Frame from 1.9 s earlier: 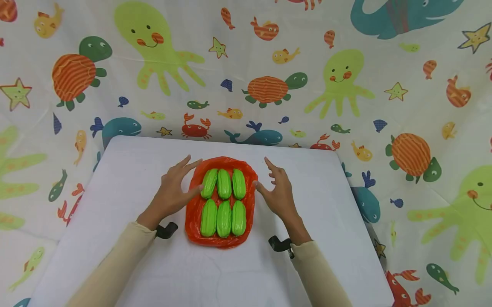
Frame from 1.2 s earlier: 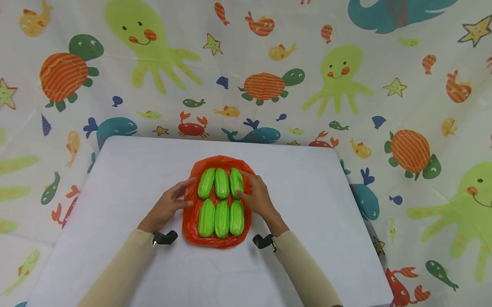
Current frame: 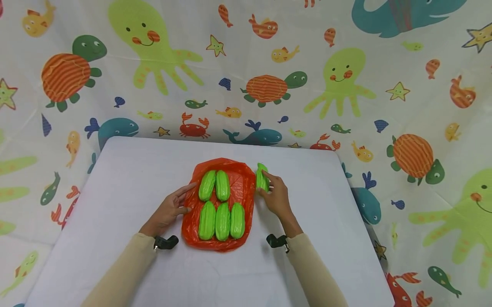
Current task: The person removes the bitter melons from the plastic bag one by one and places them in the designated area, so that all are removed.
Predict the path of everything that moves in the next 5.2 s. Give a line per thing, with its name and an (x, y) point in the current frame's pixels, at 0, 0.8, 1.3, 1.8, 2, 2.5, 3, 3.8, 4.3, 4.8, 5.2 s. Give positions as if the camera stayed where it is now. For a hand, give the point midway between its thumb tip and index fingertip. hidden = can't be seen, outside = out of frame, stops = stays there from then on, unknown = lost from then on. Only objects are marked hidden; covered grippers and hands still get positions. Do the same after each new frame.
green bitter melon: (222, 185) (222, 185) (222, 185) (222, 185) (222, 185) (222, 185) (223, 185) (234, 180) (250, 176) (267, 174) (276, 178)
right hand: (255, 180) (259, 183) (261, 177) (237, 178) (229, 179) (217, 183) (215, 185) (228, 182) (244, 178) (262, 176) (270, 179)

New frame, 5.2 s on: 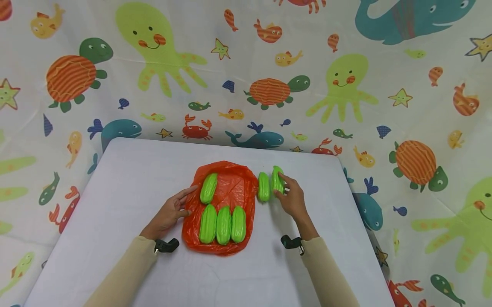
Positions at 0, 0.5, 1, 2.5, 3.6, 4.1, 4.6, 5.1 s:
green bitter melon: (238, 224) (238, 224) (238, 224) (238, 224) (238, 223) (244, 215) (259, 200) (277, 190)
right hand: (272, 182) (274, 186) (275, 186) (242, 210) (229, 224) (236, 215) (251, 201) (270, 191)

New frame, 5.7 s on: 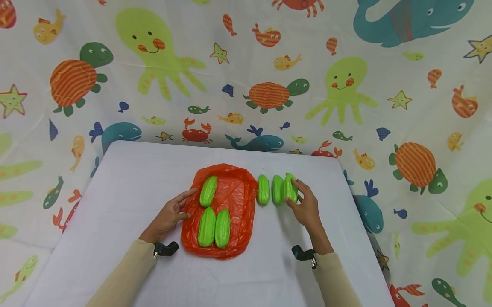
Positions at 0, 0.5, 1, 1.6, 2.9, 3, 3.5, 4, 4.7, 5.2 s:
green bitter melon: (222, 229) (222, 229) (222, 229) (222, 229) (222, 229) (222, 229) (222, 228) (230, 221) (257, 222) (265, 225)
right hand: (285, 190) (291, 188) (295, 189) (295, 187) (225, 220) (220, 223) (212, 228) (221, 223) (250, 223) (258, 224)

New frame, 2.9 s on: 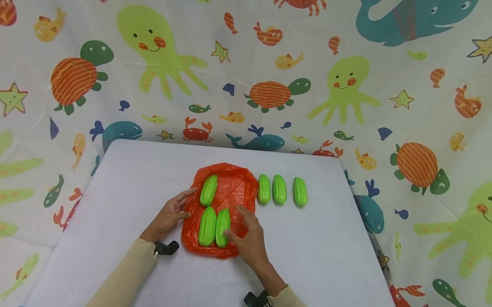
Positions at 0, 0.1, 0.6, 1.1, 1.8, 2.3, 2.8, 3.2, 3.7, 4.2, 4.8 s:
green bitter melon: (223, 228) (223, 228) (223, 227) (230, 221) (258, 221) (265, 225) stops
right hand: (225, 219) (221, 222) (213, 228) (221, 222) (251, 222) (258, 224) (259, 222) (254, 216) (227, 216) (207, 222) (196, 227)

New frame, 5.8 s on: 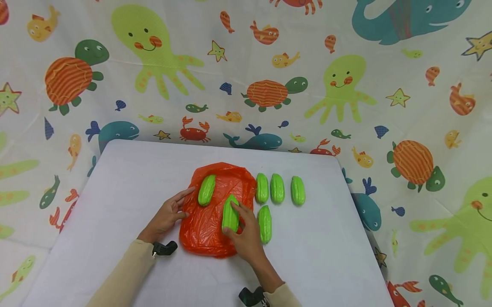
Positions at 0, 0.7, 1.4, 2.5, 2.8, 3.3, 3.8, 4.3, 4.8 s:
green bitter melon: (231, 215) (258, 211) (280, 218) (277, 223) stops
right hand: (222, 215) (252, 211) (275, 216) (274, 220) (267, 210) (239, 200) (214, 196) (199, 191) (199, 191)

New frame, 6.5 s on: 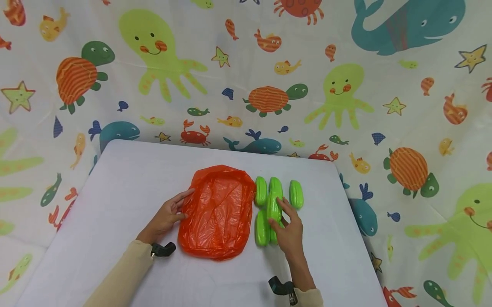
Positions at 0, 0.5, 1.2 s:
green bitter melon: (274, 207) (298, 215) (306, 225)
right hand: (269, 209) (294, 219) (304, 229)

